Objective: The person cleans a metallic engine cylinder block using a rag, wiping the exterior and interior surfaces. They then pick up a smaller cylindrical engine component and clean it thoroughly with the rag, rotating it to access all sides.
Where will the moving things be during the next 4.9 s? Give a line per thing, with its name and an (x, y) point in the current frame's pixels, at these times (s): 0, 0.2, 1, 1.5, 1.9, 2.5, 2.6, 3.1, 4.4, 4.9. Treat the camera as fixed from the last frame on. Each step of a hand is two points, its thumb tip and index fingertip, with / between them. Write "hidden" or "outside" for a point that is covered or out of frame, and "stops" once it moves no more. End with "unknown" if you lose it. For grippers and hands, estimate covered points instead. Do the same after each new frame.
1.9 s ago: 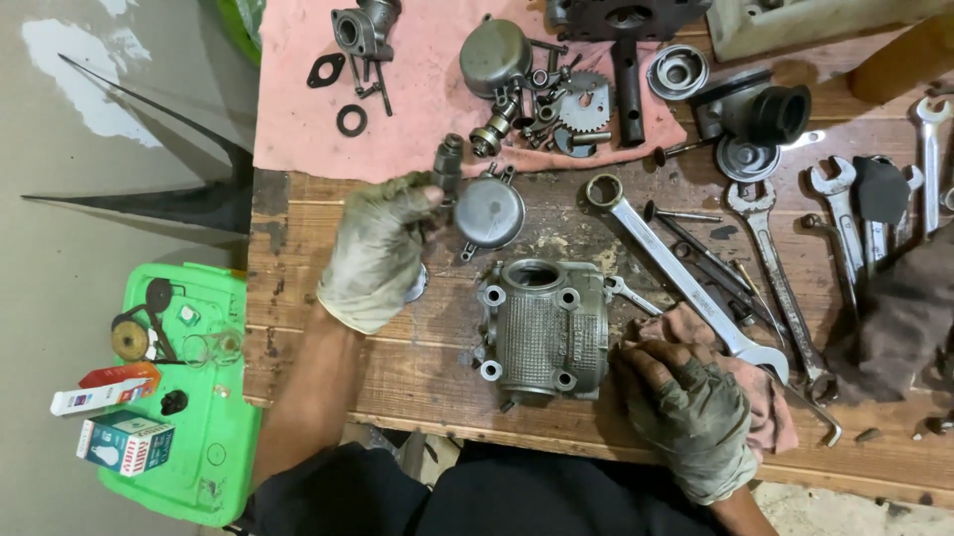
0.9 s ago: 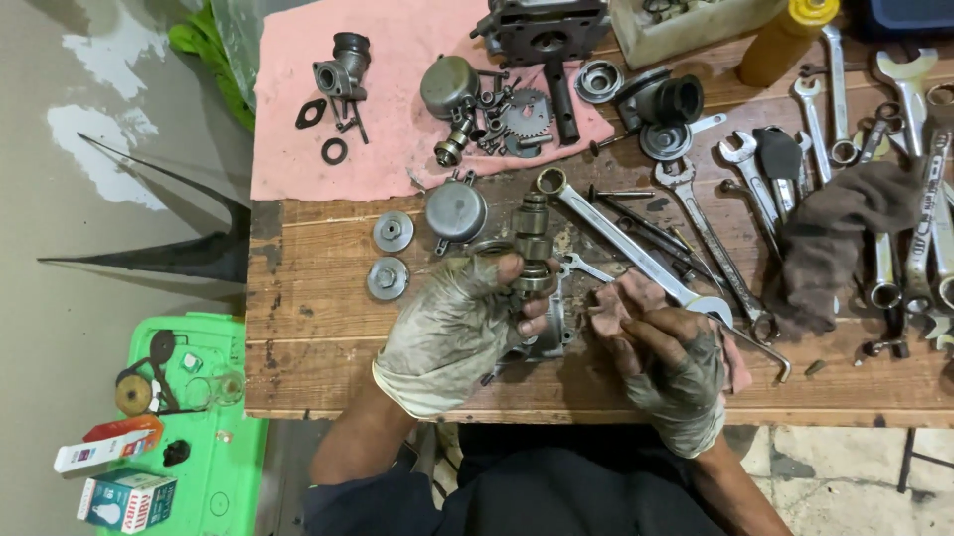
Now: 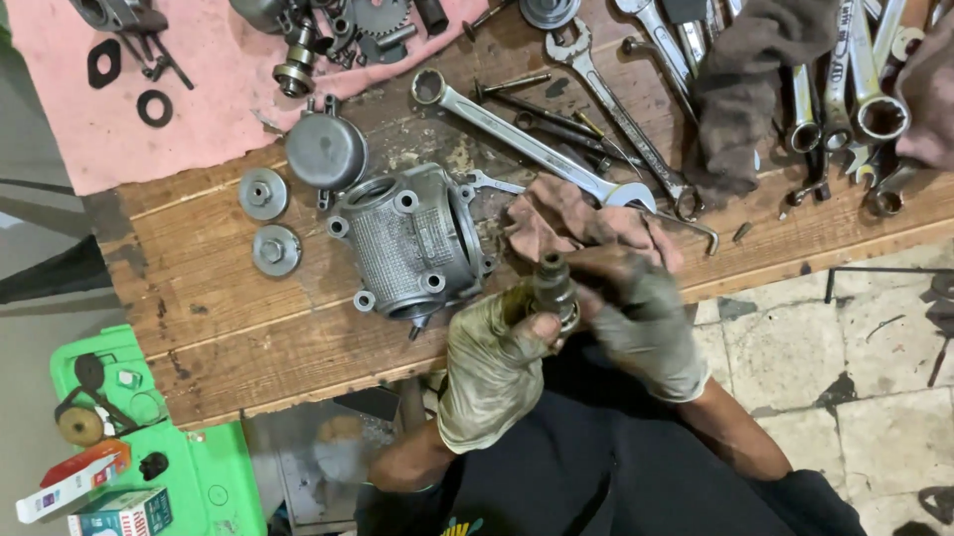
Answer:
steel camshaft: (553, 292) (567, 318) (569, 257) (618, 193) hidden hidden hidden hidden (607, 231) (600, 235)
dark gray-brown rag: (745, 82) (745, 82) (745, 82) (799, 32) (574, 164) (572, 189) (569, 183) (562, 190) (618, 192) (593, 206)
left hand: (569, 307)/(558, 320) (567, 337)/(574, 316) (571, 274)/(574, 256) (615, 219)/(630, 201) (640, 255)/(615, 233) (616, 267)/(625, 268) (626, 268)/(633, 267) (591, 253)/(608, 248) (539, 246)/(521, 239) (589, 214)/(572, 185)
right hand: (561, 288)/(562, 265) (521, 330)/(510, 261) (707, 206)/(712, 176) (804, 84)/(811, 101) (611, 203)/(623, 191) (604, 229)/(614, 212) (602, 217)/(604, 207) (587, 247)/(599, 211) (656, 187)/(666, 154) (593, 210)/(613, 182)

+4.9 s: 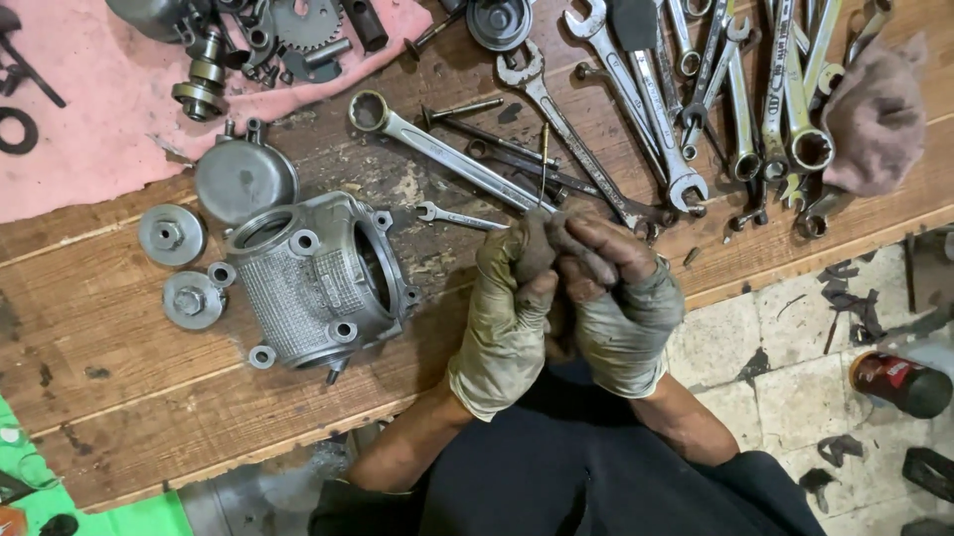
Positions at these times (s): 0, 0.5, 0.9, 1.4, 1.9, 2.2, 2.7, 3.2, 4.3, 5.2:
steel camshaft: (563, 277) (556, 280) (516, 276) (528, 272) (540, 267) (511, 273) (517, 284) (521, 274) stops
dark gray-brown rag: (555, 250) (550, 242) (523, 251) (521, 256) (554, 240) (528, 256) (540, 269) (564, 286) (563, 255) (556, 291)
stained pink rag: hidden (559, 331) (544, 329) (538, 336) (556, 343) (545, 358) (537, 369) (524, 383) (556, 370) (520, 391)
left hand: (551, 258)/(531, 226) (514, 289)/(487, 248) (487, 263)/(492, 247) (482, 260)/(482, 236) (496, 253)/(510, 232) (497, 244)/(516, 225) (481, 271)/(499, 253) (482, 266)/(500, 253) (544, 268)/(528, 243) (508, 269)/(531, 247)
right hand: (555, 253)/(574, 225) (562, 220)/(539, 228) (537, 270)/(544, 238) (521, 279)/(525, 255) (574, 201)/(557, 219) (555, 252)/(545, 222) (551, 251)/(546, 239) (579, 250)/(558, 237) (523, 227)/(526, 243) (550, 249)/(546, 226)

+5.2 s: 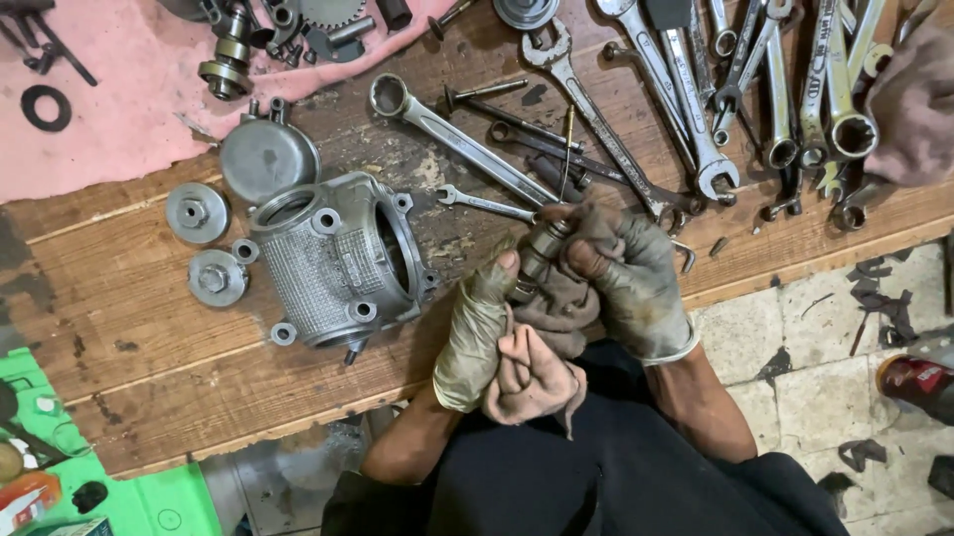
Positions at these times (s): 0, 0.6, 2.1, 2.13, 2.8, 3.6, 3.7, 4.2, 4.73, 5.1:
steel camshaft: (538, 255) (528, 265) (502, 278) (504, 276) (520, 297) (514, 284) (514, 282) (511, 274) (521, 279) (529, 267)
dark gray-brown rag: (574, 278) (555, 254) (536, 281) (540, 277) (552, 269) (534, 251) (530, 256) (537, 262) (554, 273) (565, 269)
stained pink rag: (534, 380) (522, 358) (489, 373) (490, 373) (506, 377) (533, 350) stops
left hand: (525, 255)/(549, 234) (535, 263)/(543, 244) (473, 270)/(533, 271) (472, 268)/(538, 273) (485, 265)/(522, 272) (508, 262)/(538, 263) (507, 261)/(537, 261) (504, 256)/(532, 253) (507, 258)/(534, 251) (502, 250)/(528, 242)
right hand: (570, 236)/(565, 212) (530, 267)/(544, 240) (516, 294)/(530, 252) (524, 292)/(540, 254) (532, 274)/(537, 257) (508, 265)/(505, 233) (500, 257)/(507, 229) (513, 253)/(518, 219) (524, 252)/(531, 236) (568, 220)/(576, 210)

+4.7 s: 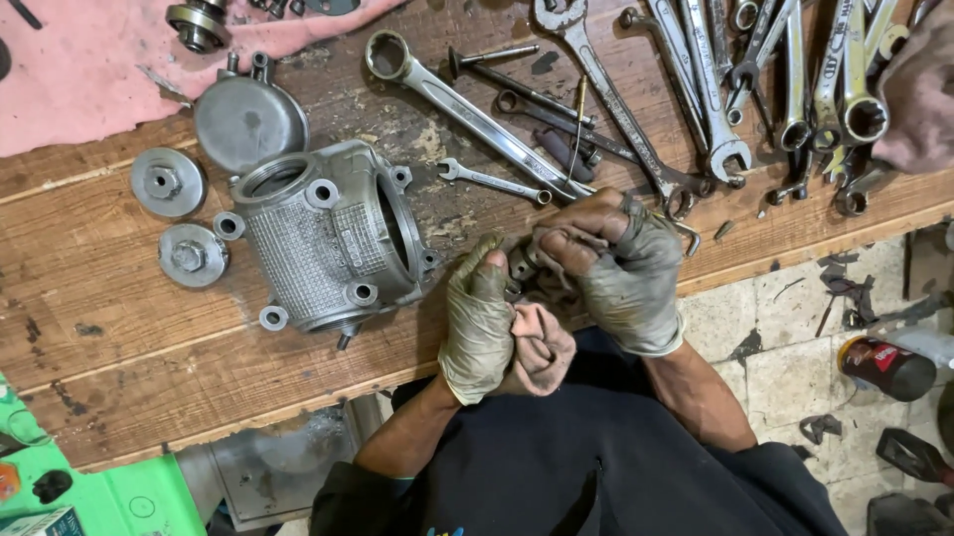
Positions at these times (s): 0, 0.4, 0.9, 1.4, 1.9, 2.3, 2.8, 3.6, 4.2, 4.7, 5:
steel camshaft: (522, 265) (531, 253) (518, 248) (530, 248) (504, 196) (481, 193) (525, 229) (528, 210) (536, 228) (527, 256) (533, 254)
dark gray-brown rag: (562, 259) (571, 255) (534, 295) (580, 236) (576, 165) (557, 163) (575, 168) (540, 249) (584, 254) (568, 263) (547, 259)
stained pink rag: (538, 348) (539, 345) (525, 359) (533, 344) (560, 288) (637, 289) (809, 102) stops
left hand: (508, 242)/(536, 236) (504, 234)/(529, 226) (499, 235)/(522, 224) (496, 222)/(520, 209) (501, 212)/(521, 153) (475, 213)/(467, 162) (512, 245)/(516, 195) (509, 237)/(525, 227) (518, 217)/(501, 217) (527, 220)/(537, 264) (513, 240)/(534, 251)
right hand: (531, 237)/(539, 220) (576, 204)/(583, 193) (525, 281)/(535, 286) (609, 243)/(585, 200) (590, 344)/(616, 237) (674, 307)/(656, 278) (734, 184)/(751, 129) (535, 289)/(544, 260) (617, 196)/(583, 205) (534, 260)/(561, 168) (524, 243)/(534, 234)

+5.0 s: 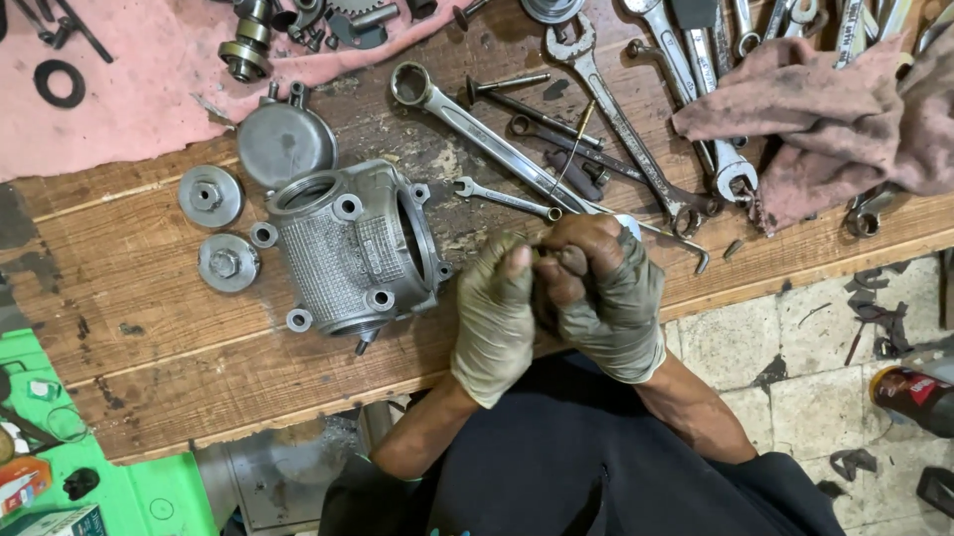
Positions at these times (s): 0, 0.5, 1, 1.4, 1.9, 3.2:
steel camshaft: (545, 264) (554, 260) (556, 269) (557, 275) (542, 282) (545, 308)
dark gray-brown rag: (558, 268) (602, 258) (589, 255) (600, 281) (590, 273) (567, 291)
left hand: (526, 251)/(546, 262) (544, 242)/(564, 234) (566, 261)/(565, 254) (538, 239)/(560, 251) (524, 252)/(541, 260) (512, 277)/(526, 293)
right hand: (536, 252)/(545, 244) (644, 182)/(571, 195) (588, 235)/(594, 238) (642, 191)/(592, 205) (584, 239)/(594, 226) (570, 287)/(560, 276)

